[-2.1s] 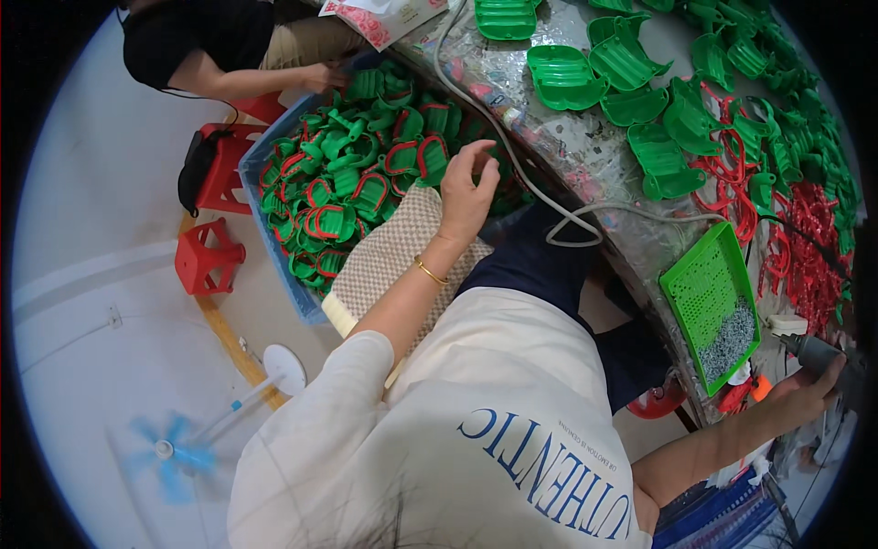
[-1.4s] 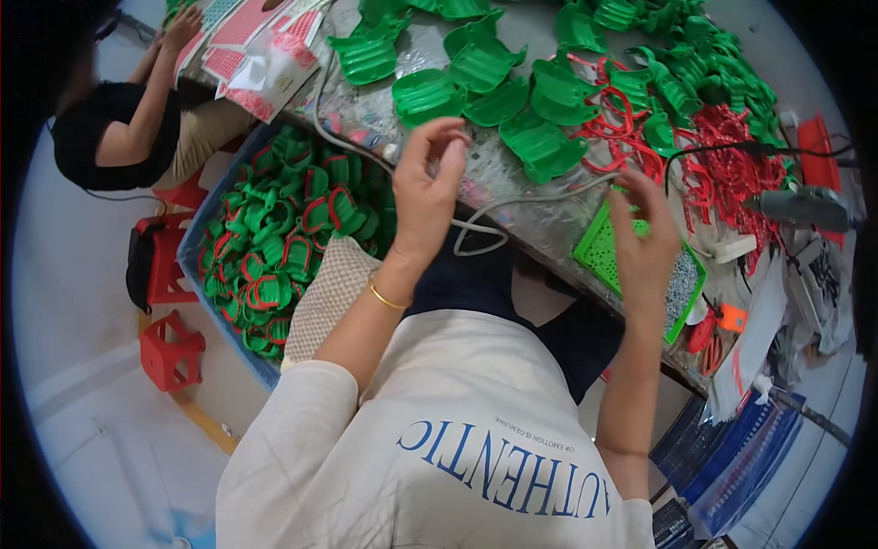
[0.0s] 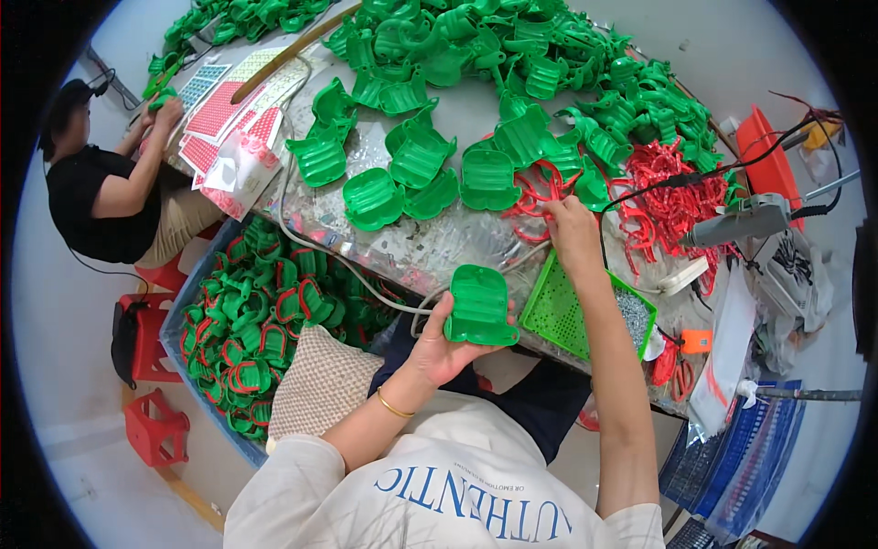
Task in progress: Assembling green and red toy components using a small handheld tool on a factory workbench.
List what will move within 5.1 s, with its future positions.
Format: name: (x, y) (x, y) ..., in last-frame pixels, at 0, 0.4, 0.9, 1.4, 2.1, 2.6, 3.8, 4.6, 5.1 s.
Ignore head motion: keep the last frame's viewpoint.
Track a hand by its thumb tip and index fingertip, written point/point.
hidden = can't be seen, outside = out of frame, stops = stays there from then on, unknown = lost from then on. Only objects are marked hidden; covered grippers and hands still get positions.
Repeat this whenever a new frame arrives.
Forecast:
gray electric screwdriver: (741, 222) (741, 222) (741, 222) (741, 222) (741, 222) (741, 222) (710, 271) (650, 300) (649, 301)
green plastic jaw shell: (480, 306) (478, 285) (533, 297) (546, 298) (556, 297) (559, 303) (552, 377) (542, 377) (544, 377)
red U-shaped teeth strip: (546, 189) (560, 163) (534, 286) (579, 285) (568, 289) (563, 289) (562, 363) (551, 361) (551, 362)
left hand: (445, 290)/(493, 287) (456, 286)/(489, 266) (498, 272)/(548, 269) (534, 295)/(556, 271) (548, 305)/(551, 262) (565, 325)/(554, 264) (540, 354)/(574, 372) (529, 354)/(564, 368) (530, 354)/(564, 369)
right hand: (550, 215)/(550, 207) (572, 194)/(575, 184) (565, 287)/(567, 266) (610, 279)/(610, 274) (583, 297)/(583, 296) (578, 302)/(581, 302) (677, 242)/(680, 228) (618, 278)/(627, 273) (618, 278)/(626, 273)

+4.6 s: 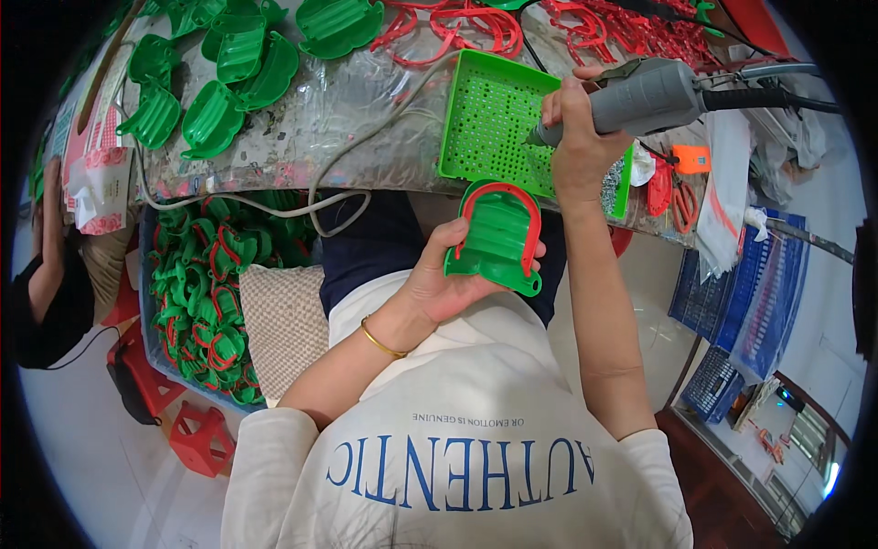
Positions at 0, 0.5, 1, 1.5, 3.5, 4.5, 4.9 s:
gray electric screwdriver: (624, 104) (626, 106) (673, 161) (660, 174) (683, 205) (651, 274) (680, 180)
left hand: (462, 214)/(524, 217) (463, 215)/(525, 219) (464, 212)/(525, 216) (470, 218)/(528, 220) (449, 210)/(514, 211) (447, 214)/(501, 215) (459, 224)/(514, 232)
right hand: (565, 80)/(577, 72) (565, 80)/(577, 72) (598, 120)/(601, 96) (593, 131)/(594, 107) (633, 169)/(622, 127) (585, 251)/(587, 214) (609, 152)/(613, 113)

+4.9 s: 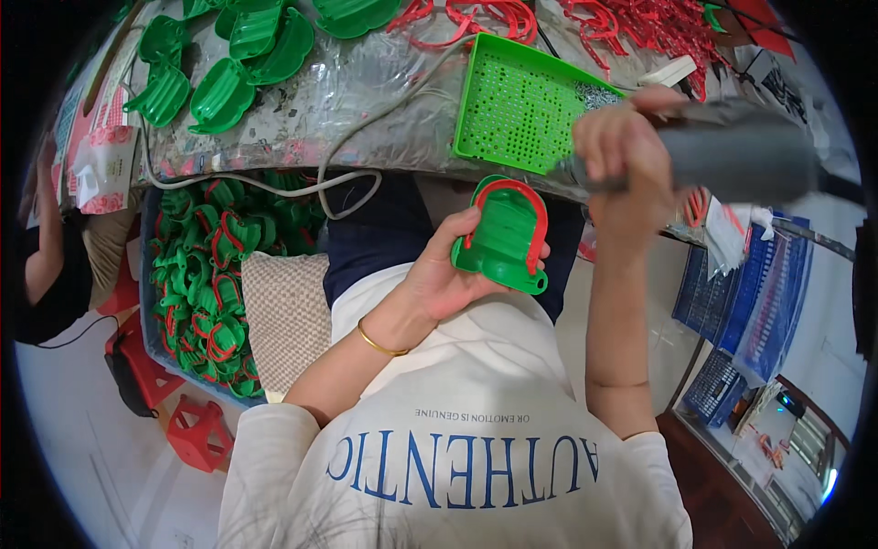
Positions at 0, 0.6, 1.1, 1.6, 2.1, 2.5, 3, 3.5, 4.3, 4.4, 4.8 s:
gray electric screwdriver: (700, 156) (619, 116) (617, 116) (639, 166) (597, 198) (581, 214) (676, 135) (762, 102) (751, 21) stops
green plastic jaw shell: (502, 235) (500, 233) (498, 229) (497, 225) (497, 232) (493, 235) (281, 253) hidden hidden hidden hidden
red U-shaped teeth strip: (509, 211) (506, 208) (503, 205) (503, 200) (491, 197) (486, 196) (281, 233) hidden hidden hidden hidden
green plastic jaw shell: (221, 95) (221, 95) (221, 95) (221, 95) (221, 95) (221, 95) (221, 95) (221, 95) (270, 148) (280, 148) (311, 127)
left hand: (474, 205)/(528, 217) (469, 201)/(524, 210) (468, 197)/(523, 209) (466, 188)/(524, 198) (468, 188)/(516, 188) (463, 193)/(508, 191) (245, 258)/(277, 227) (220, 118)/(200, 116) (241, 164)/(258, 144) (254, 166)/(263, 137) (323, 163)/(310, 100)
right hand: (631, 125)/(634, 89) (556, 94)/(562, 80) (558, 95)/(564, 81) (613, 125)/(607, 84) (534, 158)/(529, 129) (520, 178)/(522, 149) (726, 102)/(711, 61) (748, 67)/(740, 43) (508, 4)/outside outside outside

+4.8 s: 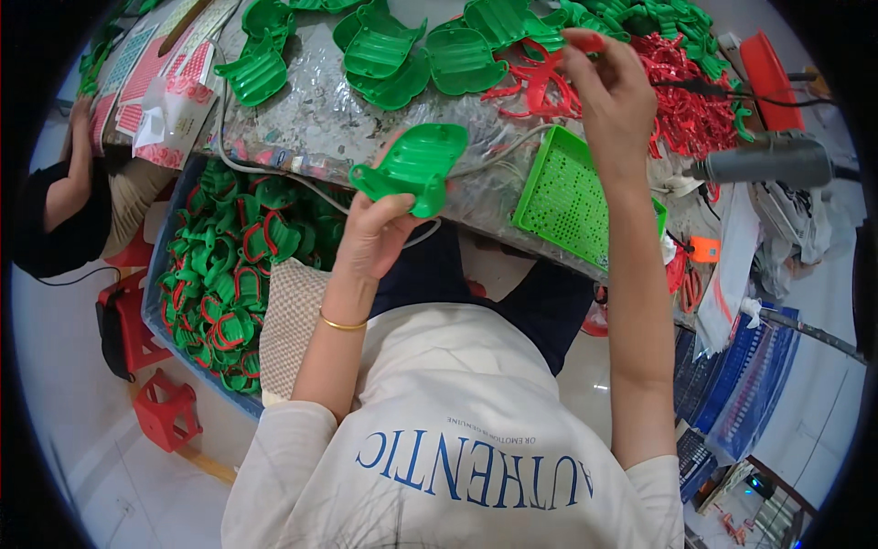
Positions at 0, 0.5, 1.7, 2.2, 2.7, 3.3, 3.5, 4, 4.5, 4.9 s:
gray electric screwdriver: (768, 163) (768, 163) (768, 163) (768, 163) (768, 163) (768, 163) (768, 163) (764, 174) (688, 200) (664, 187)
green plastic jaw shell: (414, 167) (478, 191) (542, 205) (545, 206) (546, 213) (537, 229) (529, 251) (552, 284) (542, 291) (540, 286)
red U-shaped teeth strip: (582, 43) (480, 171) (552, 192) (550, 194) (546, 195) (535, 204) (528, 230) (558, 265) (548, 273) (545, 268)
left hand: (415, 201)/(407, 138) (428, 173)/(472, 160) (523, 216)/(526, 166) (541, 228)/(527, 164) (552, 243)/(526, 162) (509, 225)/(532, 204) (495, 240)/(545, 227) (531, 261)/(571, 275) (524, 267)/(563, 279) (520, 263)/(559, 272)
right hand: (565, 57)/(562, 41) (524, 165)/(514, 141) (575, 196)/(573, 193) (569, 200)/(568, 195) (564, 206)/(565, 202) (566, 231)/(574, 224) (702, 218)/(704, 217) (745, 163)/(731, 114) (631, 171)/(642, 160) (608, 162)/(616, 156)

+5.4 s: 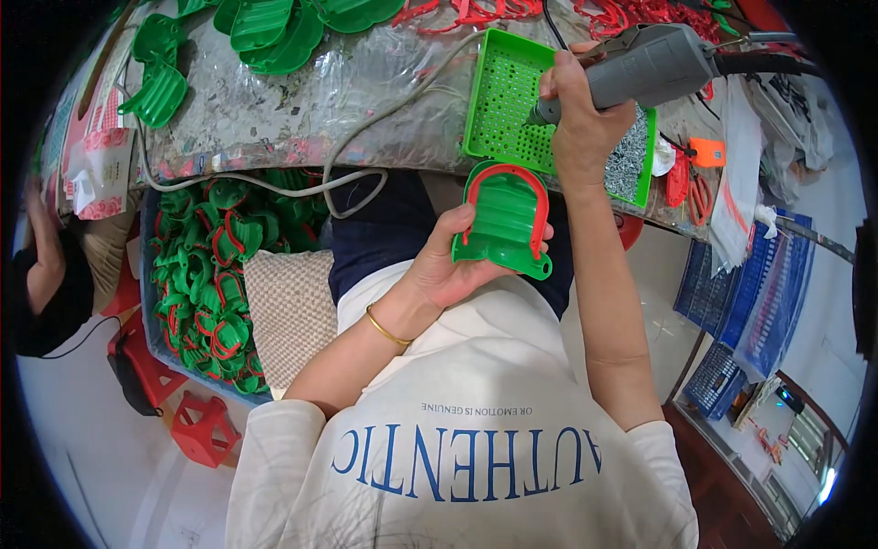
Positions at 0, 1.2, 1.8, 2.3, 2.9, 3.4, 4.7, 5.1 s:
gray electric screwdriver: (634, 75) (676, 145) (678, 128) (638, 110) (682, 140) (685, 217) (636, 103) (634, 104)
right hand: (559, 55)/(571, 48) (587, 105)/(599, 87) (594, 96)/(602, 72) (558, 92)/(567, 79) (615, 101)/(621, 80) (616, 198)/(624, 155) (551, 88)/(562, 74) (548, 89)/(558, 75)

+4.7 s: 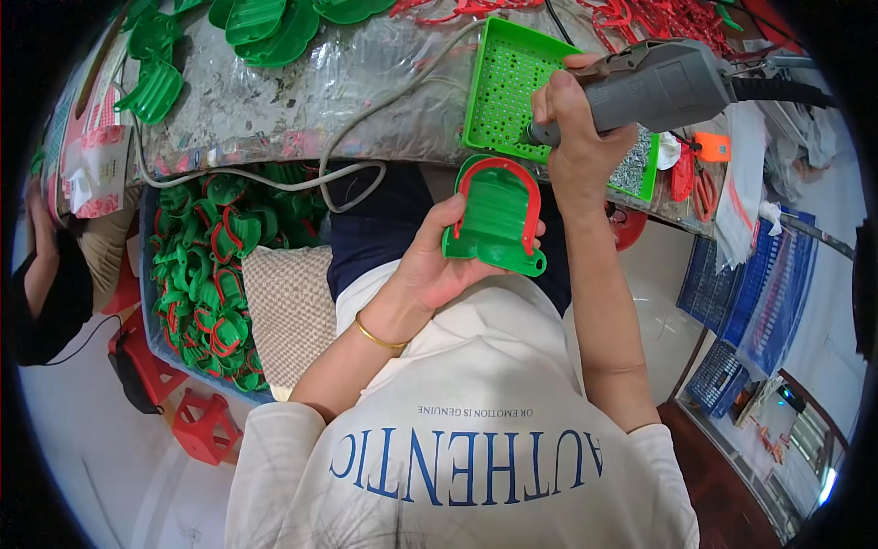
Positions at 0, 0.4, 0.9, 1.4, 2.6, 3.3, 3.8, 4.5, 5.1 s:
gray electric screwdriver: (641, 93) (639, 95) (693, 133) (662, 145) (714, 100) (757, 56) hidden hidden hidden
green plastic jaw shell: (495, 217) (493, 215) (496, 210) (497, 218) (214, 231) hidden hidden hidden hidden
red U-shaped teeth strip: (498, 191) (496, 190) (500, 182) (486, 179) (206, 214) hidden hidden hidden hidden
green plastic jaw shell: (257, 18) (257, 18) (257, 18) (257, 18) (257, 18) (258, 7) (256, 78) (293, 108) (334, 114)
left hand: (457, 189)/(521, 193) (456, 188)/(520, 192) (457, 178)/(520, 178) (458, 180)/(508, 171) (188, 236)/(208, 208) (254, 31)/(230, 26) (219, 92)/(226, 84) (279, 117)/(240, 97) (297, 111)/(323, 92)
right hand: (552, 77)/(563, 62) (549, 78)/(560, 64) (622, 109)/(631, 61) (529, 144)/(542, 96) (783, 81)/(757, 40) (800, 97)/(795, 77) outside outside outside

